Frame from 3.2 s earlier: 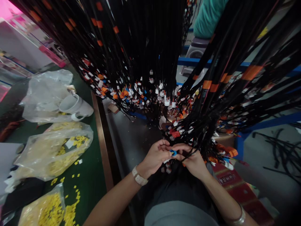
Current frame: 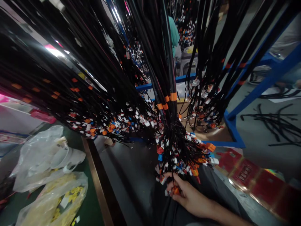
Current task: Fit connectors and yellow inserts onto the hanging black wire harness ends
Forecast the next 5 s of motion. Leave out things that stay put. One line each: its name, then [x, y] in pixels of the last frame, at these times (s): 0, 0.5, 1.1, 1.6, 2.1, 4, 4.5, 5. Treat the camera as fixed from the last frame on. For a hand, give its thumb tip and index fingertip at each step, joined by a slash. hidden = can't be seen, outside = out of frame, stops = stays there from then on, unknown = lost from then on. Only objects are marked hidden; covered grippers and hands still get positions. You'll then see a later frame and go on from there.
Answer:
small orange wire connector: [176, 190] [183, 194] [179, 174] [175, 168] [170, 169] [177, 188] [176, 188] [171, 181]
yellow insert: hidden hidden [102, 218] [159, 170] [158, 171] hidden hidden hidden
right hand: [173, 197]/[165, 177] [177, 198]/[172, 186] [181, 172]/[180, 165] [176, 164]/[178, 163] [170, 163]/[173, 165] [168, 178]/[175, 183] [168, 178]/[175, 183] [167, 171]/[171, 178]

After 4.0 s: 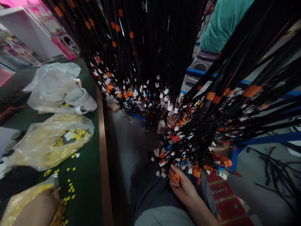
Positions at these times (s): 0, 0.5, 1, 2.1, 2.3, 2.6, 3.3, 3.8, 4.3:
small orange wire connector: [176, 178] [175, 177] [174, 170] [173, 163] [174, 163] [175, 163] [175, 164] [175, 165] [179, 164]
yellow insert: hidden hidden hidden [161, 154] [161, 155] [161, 156] [163, 160] hidden hidden
tiny yellow insert: hidden hidden hidden [170, 158] [170, 158] [171, 159] [173, 162] [173, 164] [178, 163]
right hand: [171, 166]/[175, 173] [171, 166]/[175, 172] [175, 160]/[174, 167] [177, 161]/[174, 160] [178, 162]/[175, 160] [178, 162]/[178, 160] [178, 163]/[178, 161] [178, 164]/[177, 162] [183, 160]/[180, 161]

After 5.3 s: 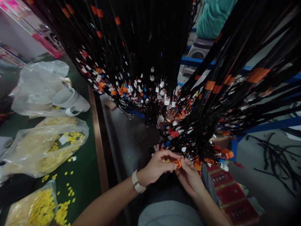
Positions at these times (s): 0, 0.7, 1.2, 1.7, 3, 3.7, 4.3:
small blue wire connector: [167, 144] [167, 144] [167, 144] [141, 148] hidden hidden hidden
small orange wire connector: [177, 164] [177, 164] [149, 143] [112, 157] [155, 141] stops
bunch of orange, white and blue harness connectors: hidden hidden hidden [190, 167] [170, 175] [181, 170] [179, 175]
yellow insert: [167, 161] [167, 161] hidden hidden hidden [162, 162] [155, 152]
left hand: [180, 166]/[180, 159] [180, 168]/[180, 160] [149, 140]/[153, 143] [111, 153]/[110, 164] [160, 147]/[163, 143] [178, 165]/[178, 168] [168, 151]/[169, 154]
right hand: [181, 159]/[181, 160] [181, 160]/[180, 160] [171, 165]/[168, 160] [197, 148]/[203, 137] [181, 153]/[182, 148] [196, 161]/[201, 153] [178, 157]/[175, 151]

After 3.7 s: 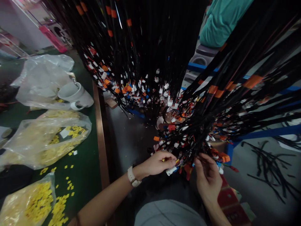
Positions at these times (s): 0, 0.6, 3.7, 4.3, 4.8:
bunch of orange, white and blue harness connectors: [181, 169] [179, 174] [179, 153] [180, 155] [179, 156]
yellow insert: [164, 160] [157, 150] [176, 160] [178, 161] [176, 163]
left hand: [179, 163]/[178, 167] [170, 150]/[170, 153] [177, 160]/[170, 157] [178, 161]/[172, 158] [176, 163]/[171, 158]
right hand: [196, 161]/[200, 154] [179, 156]/[176, 150] unknown

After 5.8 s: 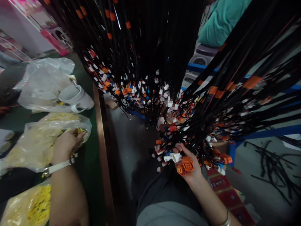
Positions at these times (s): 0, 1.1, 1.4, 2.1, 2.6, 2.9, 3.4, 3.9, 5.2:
bunch of orange, white and blue harness connectors: [182, 163] [189, 169] [193, 174] [198, 176] [195, 172] [193, 172] [188, 172] [186, 171] [185, 168]
yellow insert: [180, 169] [191, 178] [195, 183] hidden hidden hidden hidden hidden hidden
yellow insert: hidden hidden hidden [171, 163] [174, 161] [174, 160] [174, 161] [177, 161] [176, 156]
yellow insert: hidden hidden hidden [163, 156] [163, 159] [162, 159] [161, 162] [163, 162] hidden
left hand: [86, 133]/[80, 133] [83, 136]/[82, 135] [77, 132]/[76, 131] [173, 165]/[171, 160] [178, 170]/[171, 162] [180, 171]/[174, 157] [180, 170]/[179, 157] [182, 172]/[177, 159] [175, 159]/[177, 155]
right hand: [179, 145]/[182, 150] [184, 147]/[189, 154] [189, 151]/[196, 160] [195, 151]/[205, 164] [193, 148]/[201, 160] [192, 148]/[200, 159] unknown

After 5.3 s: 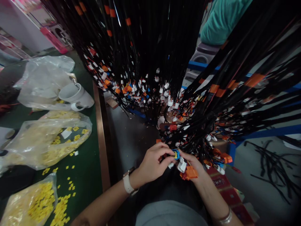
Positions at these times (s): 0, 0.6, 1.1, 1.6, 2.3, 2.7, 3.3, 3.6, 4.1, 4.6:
bunch of orange, white and blue harness connectors: [184, 166] [184, 167] [184, 169] [183, 170] [184, 171] [183, 169] [179, 165] [178, 158] [174, 150] [172, 147]
yellow insert: [175, 155] [174, 156] [173, 161] [174, 161] [177, 161] [175, 159] [171, 154] [171, 145] [170, 136] hidden
yellow insert: hidden hidden hidden [162, 160] [162, 158] [162, 157] [159, 155] [154, 145] [163, 146] [171, 152]
left hand: [174, 158]/[177, 156] [174, 159]/[174, 154] [177, 165]/[173, 154] [178, 165]/[177, 155] [177, 163]/[178, 155] [176, 159]/[177, 153] [172, 157]/[173, 148] [161, 149]/[159, 139] [165, 149]/[167, 145] [169, 153]/[169, 151]
right hand: [176, 151]/[176, 152] [178, 153]/[175, 152] [177, 156]/[174, 155] [176, 156]/[174, 156] [178, 155]/[175, 157] [177, 154]/[174, 156] [174, 150]/[172, 150] [174, 143]/[172, 145] [173, 136]/[172, 139] [172, 134]/[171, 136]

